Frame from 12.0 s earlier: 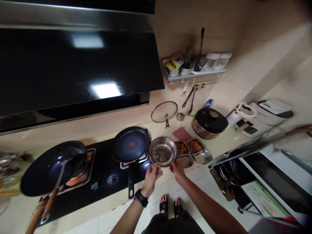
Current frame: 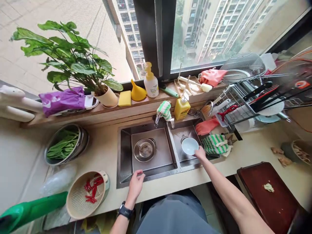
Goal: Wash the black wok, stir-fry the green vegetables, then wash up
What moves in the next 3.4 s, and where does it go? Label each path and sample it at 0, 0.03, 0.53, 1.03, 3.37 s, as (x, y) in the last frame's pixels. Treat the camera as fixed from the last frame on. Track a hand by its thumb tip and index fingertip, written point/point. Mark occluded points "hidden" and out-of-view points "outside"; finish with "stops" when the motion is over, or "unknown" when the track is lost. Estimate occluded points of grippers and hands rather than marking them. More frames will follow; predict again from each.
light blue bowl: (190, 146) (189, 146) (162, 156) (163, 158) hidden
steel basin of green vegetables: (64, 144) (64, 144) (64, 144) (64, 144) (168, 182)
left hand: (145, 173)/(143, 172) (145, 175)/(143, 174) (138, 209)/(137, 207) (114, 213)/(117, 216) unknown
right hand: (195, 151)/(195, 147) (194, 150)/(194, 146) (166, 154)/(165, 151) (163, 154)/(163, 151) (178, 223)/(177, 213)

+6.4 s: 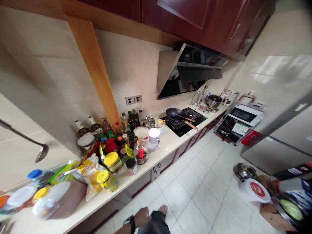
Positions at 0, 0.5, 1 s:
left hand: (153, 218)/(148, 216) (172, 173)/(171, 172) (178, 174)/(179, 176)

